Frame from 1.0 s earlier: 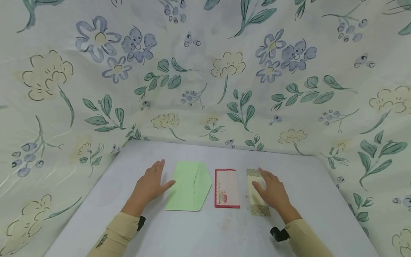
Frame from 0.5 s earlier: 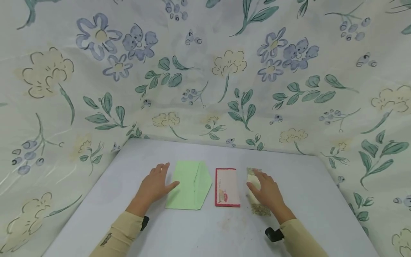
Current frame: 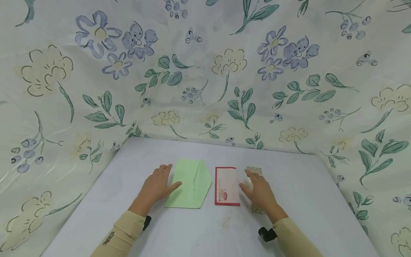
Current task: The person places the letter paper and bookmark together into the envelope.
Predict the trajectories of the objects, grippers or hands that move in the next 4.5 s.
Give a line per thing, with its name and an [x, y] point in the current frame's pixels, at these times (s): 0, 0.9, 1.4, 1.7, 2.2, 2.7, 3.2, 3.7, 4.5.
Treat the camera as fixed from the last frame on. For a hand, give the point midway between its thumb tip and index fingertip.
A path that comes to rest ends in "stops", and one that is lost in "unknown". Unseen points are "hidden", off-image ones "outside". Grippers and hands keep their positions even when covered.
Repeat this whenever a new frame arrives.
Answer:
left hand: [166, 173] [170, 176] [173, 178] [176, 179] [178, 180] [179, 180] [182, 181] stops
right hand: [232, 177] [218, 180] [214, 180] [211, 181] [207, 181] [203, 182] [200, 182] [198, 182] [196, 183]

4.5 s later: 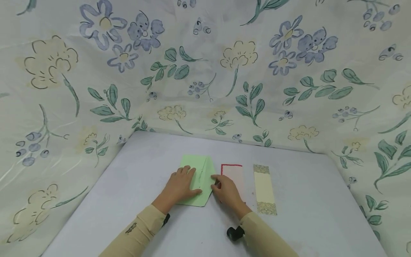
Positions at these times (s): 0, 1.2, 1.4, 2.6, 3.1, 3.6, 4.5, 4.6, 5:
right hand: [201, 180] [202, 181] [203, 181] [206, 181] [207, 180] [207, 181] [211, 176] stops

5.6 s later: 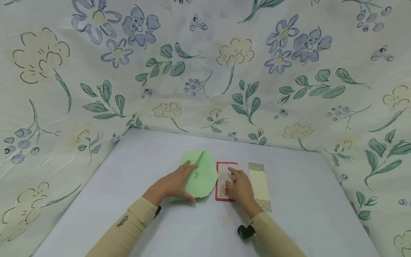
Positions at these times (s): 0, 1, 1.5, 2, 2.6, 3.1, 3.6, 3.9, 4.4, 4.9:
right hand: [216, 174] [223, 174] [221, 177] [220, 178] [224, 177] [226, 175] [227, 174] [228, 173] stops

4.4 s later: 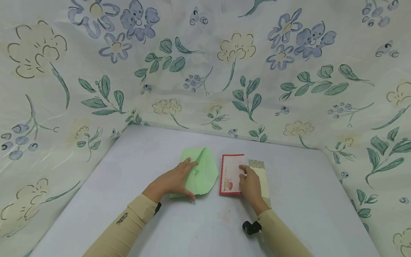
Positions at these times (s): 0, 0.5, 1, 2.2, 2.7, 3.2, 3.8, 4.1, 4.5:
red-bordered letter paper: [232, 175] [232, 174] [232, 174] [229, 170] [227, 170] [224, 170] [221, 170] [219, 170] [217, 170]
right hand: [229, 169] [229, 169] [229, 168] [227, 165] [224, 165] [221, 165] [218, 164] [216, 165] [214, 165]

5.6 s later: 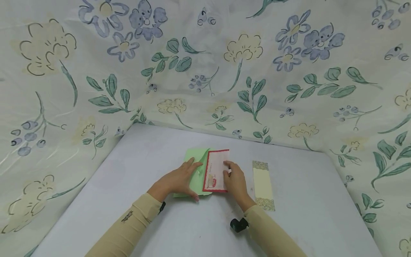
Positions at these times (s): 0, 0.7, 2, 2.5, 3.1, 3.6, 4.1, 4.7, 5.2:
red-bordered letter paper: [216, 171] [213, 171] [208, 171] [207, 171] [204, 172] stops
right hand: [213, 166] [209, 166] [204, 166] [204, 164] [200, 165] [199, 165] [197, 165] [200, 165] [204, 165]

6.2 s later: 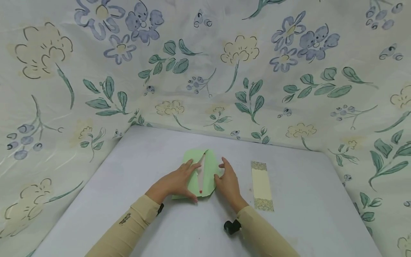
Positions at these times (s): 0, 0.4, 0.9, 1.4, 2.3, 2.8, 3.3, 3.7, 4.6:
right hand: [209, 166] [211, 166] [215, 166] [219, 166] [226, 168] [230, 168] [233, 169] [235, 169] [240, 170]

